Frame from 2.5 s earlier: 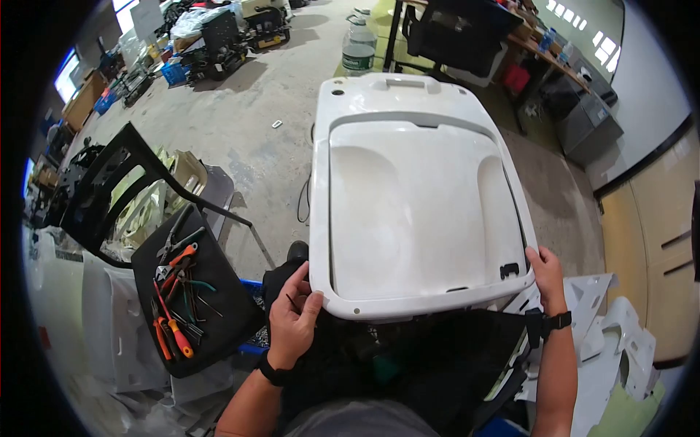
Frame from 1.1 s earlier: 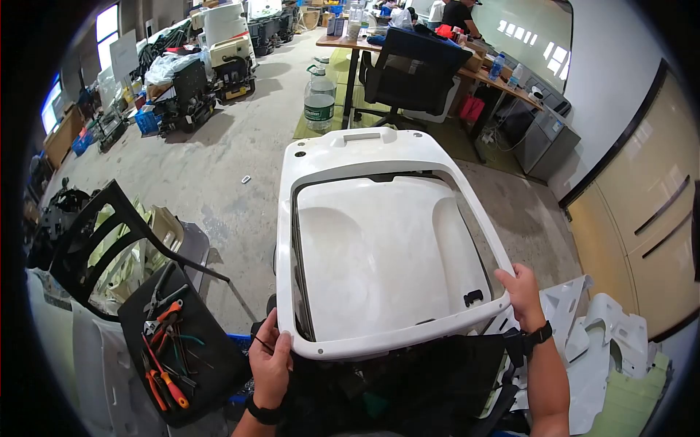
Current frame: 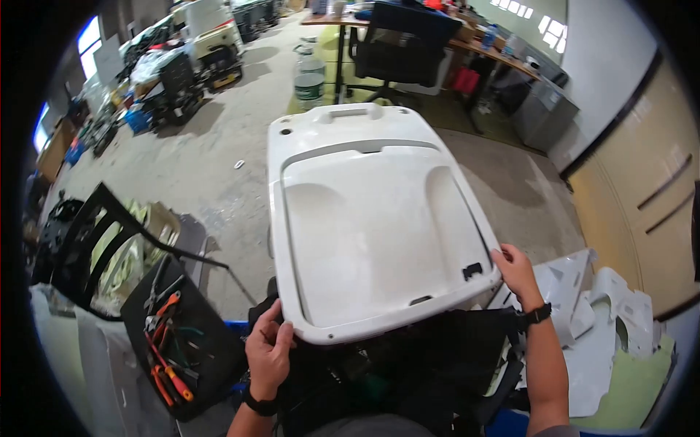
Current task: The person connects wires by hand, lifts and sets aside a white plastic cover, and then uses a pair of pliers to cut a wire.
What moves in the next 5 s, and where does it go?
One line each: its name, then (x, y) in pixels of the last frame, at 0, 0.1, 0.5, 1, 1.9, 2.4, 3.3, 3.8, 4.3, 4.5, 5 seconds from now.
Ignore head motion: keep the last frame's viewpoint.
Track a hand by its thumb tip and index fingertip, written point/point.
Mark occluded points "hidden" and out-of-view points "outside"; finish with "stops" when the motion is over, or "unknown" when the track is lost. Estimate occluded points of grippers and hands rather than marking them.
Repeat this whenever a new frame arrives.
small black plastic bracket: (471, 271) (471, 271) (471, 271) (470, 272) (495, 256) hidden hidden hidden hidden hidden hidden
thin black cable tie: (263, 339) (264, 340) (255, 341) (254, 336) (240, 353) (343, 389) (318, 377) (305, 370) (360, 366) (365, 368) hidden
left hand: (288, 325)/(280, 305) (284, 327)/(278, 308) (279, 327)/(278, 313) (277, 323)/(276, 309) (259, 337)/(257, 319) (365, 379)/(366, 366) (387, 366)/(395, 362) (325, 360)/(334, 360) (374, 365)/(383, 356) (377, 368)/(386, 354) (356, 347)/(358, 342)
right hand: (494, 253)/(497, 248) (490, 255)/(493, 251) (491, 263)/(492, 254) (475, 276)/(479, 263) (494, 262)/(497, 252) (487, 391)/(485, 391) (503, 397)/(496, 400) (456, 320)/(447, 322) (388, 382)/(384, 380) (379, 393)/(373, 393) (467, 335)/(458, 340)

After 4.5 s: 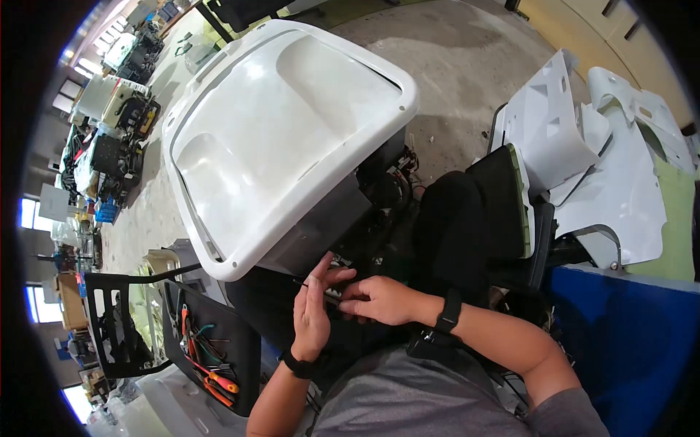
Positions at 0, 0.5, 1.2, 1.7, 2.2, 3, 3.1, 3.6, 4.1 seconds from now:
machine with gray tanks and white top: (295, 184) (295, 184) (295, 184) (295, 184) (295, 184) (295, 156) (293, 158) (295, 171) (295, 171)
thin black cable tie: hidden (422, 189) (393, 200) (398, 187) (407, 68) (386, 74) (384, 75) (401, 85) (407, 173)
left hand: (312, 278)/(330, 256) (302, 263)/(310, 257) (308, 265)/(309, 249) (305, 231)/(302, 216) (292, 233)/(266, 221) (282, 229)/(255, 219) (280, 231)/(249, 218) (270, 248)/(261, 256) (348, 232)/(345, 228)
right hand: (343, 308)/(345, 309) (433, 191)/(425, 201) (401, 203)/(396, 216) (409, 195)/(404, 207) (408, 82)/(397, 85) (392, 81)/(385, 88) (393, 84)/(386, 92) (409, 99)/(399, 105) (417, 171)/(413, 180)

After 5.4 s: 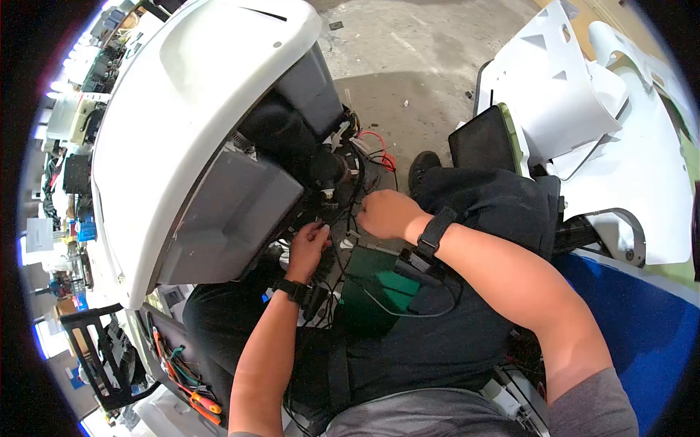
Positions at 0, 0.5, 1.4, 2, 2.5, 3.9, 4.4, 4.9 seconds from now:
thin black cable tie: hidden (352, 212) hidden hidden (325, 123) (351, 156) (354, 139) (361, 138)
left hand: (326, 228)/(321, 223) (334, 204)/(324, 196) (334, 206)/(320, 200) (336, 213)/(339, 218) (328, 202)/(340, 202) (331, 206)/(324, 210) (327, 203)/(326, 200) (324, 201)/(326, 198)
right hand: (363, 217)/(375, 219) (364, 210)/(376, 212) (364, 205)/(373, 209) (179, 269)/(194, 274) (360, 143)/(358, 162) (365, 164)/(365, 176) (380, 151)/(381, 167) (386, 150)/(385, 165)

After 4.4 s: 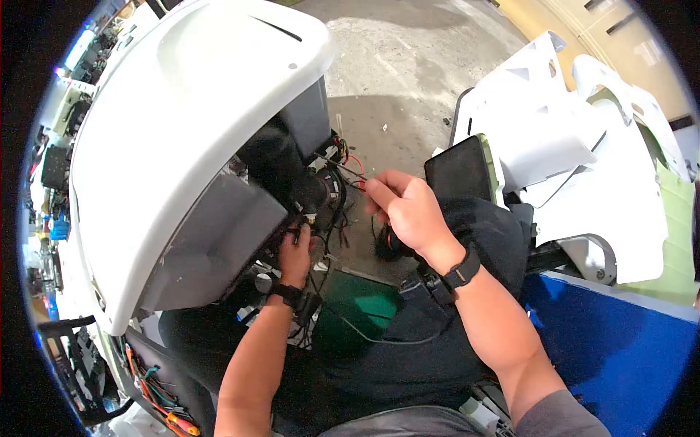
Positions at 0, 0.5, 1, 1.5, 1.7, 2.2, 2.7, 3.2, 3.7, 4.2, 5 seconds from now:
thin black cable tie: (345, 169) (351, 169) (346, 176) (343, 208) (344, 215) (340, 162) (355, 137) (348, 149) (342, 141) (348, 150) hidden
thin black cable tie: hidden hidden hidden hidden hidden hidden hidden hidden (332, 264) (279, 305) (153, 398)
wire bundle with connectors: (339, 169) (339, 169) (339, 169) (339, 169) (339, 169) (339, 169) (339, 151) (337, 156) (338, 155) (344, 160) (332, 194)
left hand: (306, 227)/(305, 223) (303, 225)/(304, 222) (299, 220)/(306, 222) (301, 219)/(310, 222) (316, 230)/(329, 245) (298, 230)/(319, 233) (312, 239)/(331, 245) (320, 244)/(335, 251) (318, 244)/(332, 251) (314, 241)/(328, 246) (132, 435)/(132, 414)
right hand: (370, 184)/(369, 199) (376, 183)/(373, 197) (368, 189)/(368, 200) (355, 212)/(366, 218) (351, 217)/(360, 220) (344, 168)/(360, 160) (361, 144)/(364, 142) (345, 156)/(352, 158) (346, 146)/(351, 148) (353, 150)/(356, 156) (313, 241)/(320, 238)

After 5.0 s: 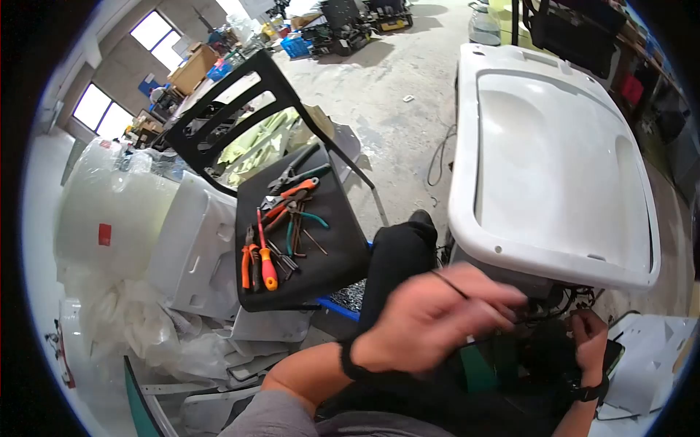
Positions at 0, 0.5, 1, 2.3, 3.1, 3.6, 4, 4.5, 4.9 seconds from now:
teal-handled cutting pliers: (299, 219) (299, 219) (300, 216) (395, 297) (626, 351) (607, 347) (599, 361) (600, 364) (597, 323)
thin black cable tie: (451, 285) (308, 233) (319, 235) hidden hidden hidden hidden hidden hidden
left hand: (489, 306)/(509, 296) (315, 228)/(318, 228) (293, 231)/(280, 227) (391, 264)/(398, 257) (594, 308)/(590, 301) (599, 346)/(599, 340) (590, 353)/(594, 346) (585, 314)/(587, 296) (570, 310)/(573, 300)
right hand: (576, 318)/(573, 318) (547, 314)/(545, 313) (544, 311)/(542, 311) (500, 371)/(505, 325) (620, 374)/(630, 345) (614, 364)/(614, 347) (600, 364)/(603, 350) (605, 357)/(602, 349) (602, 318)/(594, 316)

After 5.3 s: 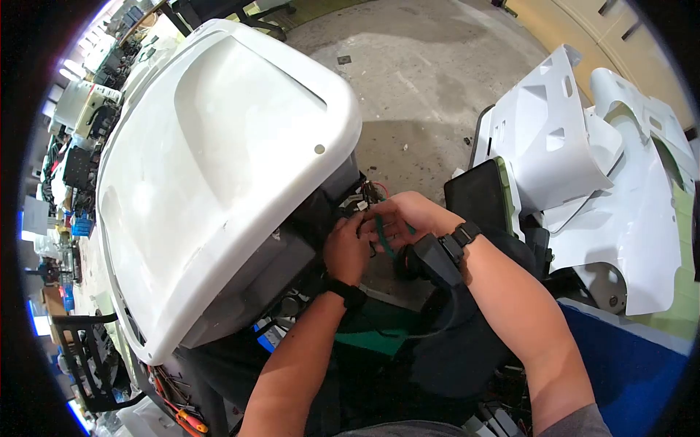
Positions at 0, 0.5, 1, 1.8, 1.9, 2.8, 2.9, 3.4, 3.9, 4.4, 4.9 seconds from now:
teal-handled cutting pliers: (383, 222) (379, 221) (375, 208) (380, 213) (387, 214) (406, 206) (409, 202) (419, 184) (399, 198) (388, 219) (391, 215)
wire bundle with connectors: (362, 200) (362, 200) (358, 198) (363, 203) (363, 205) (368, 215) (371, 215) (374, 215) (364, 219) stops
left hand: (366, 233)/(363, 214) (362, 231)/(364, 214) (362, 228)/(361, 222) (366, 238)/(365, 234) (370, 237)/(369, 233) (379, 255)/(370, 247) (378, 255)/(368, 241) (350, 269)/(351, 250) (331, 289)/(333, 276) (320, 289)/(323, 278) (326, 292)/(322, 287)
right hand: (375, 208)/(365, 221) (372, 208)/(362, 219) (369, 192)/(361, 199) (371, 197)/(365, 211) (382, 197)/(377, 209) (396, 195)/(391, 204) (398, 191)/(391, 199) (413, 165)/(406, 177) (391, 179)/(384, 189) (376, 219)/(370, 216) (376, 214)/(379, 220)

